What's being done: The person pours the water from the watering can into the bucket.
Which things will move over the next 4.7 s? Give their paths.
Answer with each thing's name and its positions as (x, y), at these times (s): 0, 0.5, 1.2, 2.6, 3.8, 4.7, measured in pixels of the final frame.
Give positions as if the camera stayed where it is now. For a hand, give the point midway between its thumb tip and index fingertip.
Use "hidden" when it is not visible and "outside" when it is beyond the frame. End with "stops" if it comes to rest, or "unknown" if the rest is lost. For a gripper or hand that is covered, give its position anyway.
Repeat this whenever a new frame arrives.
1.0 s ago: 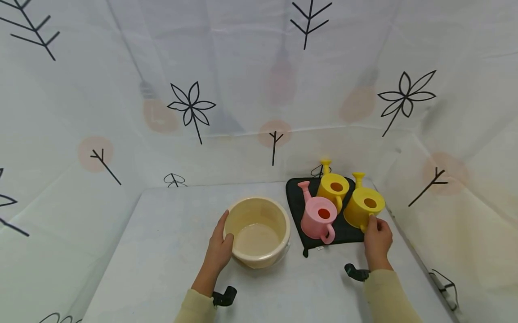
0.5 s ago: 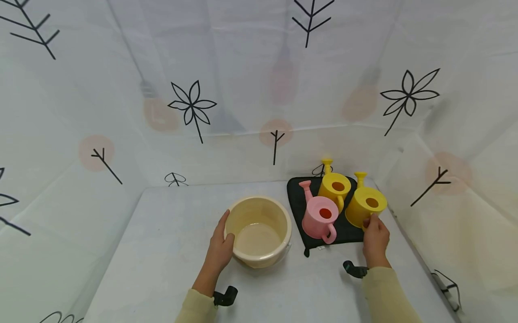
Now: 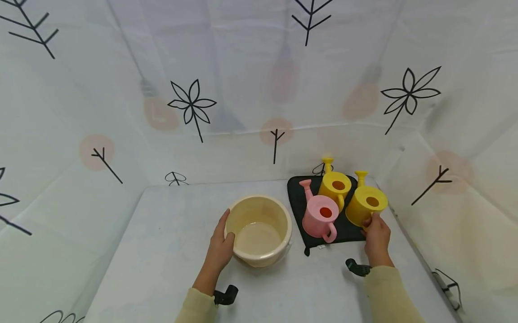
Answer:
yellow watering can: (367, 206) (367, 207) (374, 212) (375, 201) (346, 201) (330, 205)
right hand: (380, 217) (380, 219) (394, 223) (412, 214) (385, 207) (370, 206)

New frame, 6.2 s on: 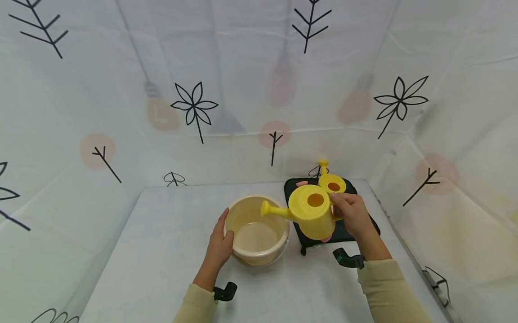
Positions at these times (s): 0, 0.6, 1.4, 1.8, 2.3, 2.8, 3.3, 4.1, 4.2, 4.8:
right hand: (338, 202) (333, 204) (331, 206) (327, 205) (324, 202) (323, 201) (322, 201) stops

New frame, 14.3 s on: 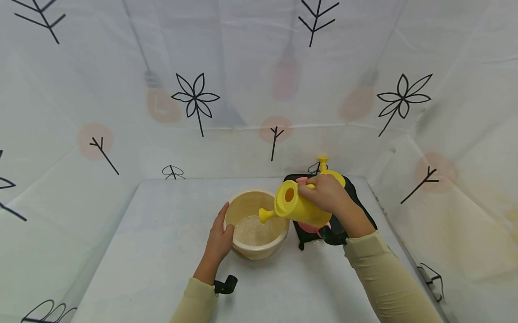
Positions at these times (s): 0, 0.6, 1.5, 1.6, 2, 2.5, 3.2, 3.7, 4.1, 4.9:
yellow watering can: (303, 204) (303, 204) (302, 203) (302, 203) (301, 203) (301, 203) (301, 204) (305, 206) (309, 211) (315, 216)
right hand: (313, 193) (313, 194) (312, 193) (312, 193) (312, 193) (311, 192) (313, 193) (322, 197) (328, 202) (344, 211)

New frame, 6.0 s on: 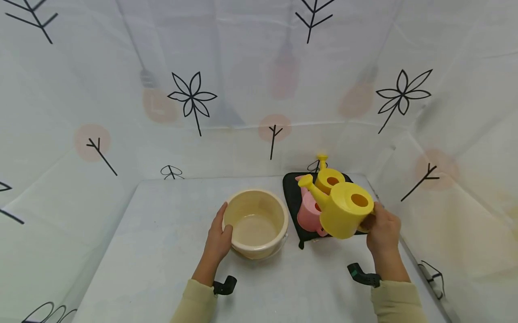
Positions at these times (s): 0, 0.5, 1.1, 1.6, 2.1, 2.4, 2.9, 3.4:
yellow watering can: (346, 210) (360, 207) (367, 208) (367, 209) (366, 209) (364, 209) stops
right hand: (376, 207) (392, 211) (399, 217) (395, 218) (391, 217) (389, 215) (383, 212) (382, 216)

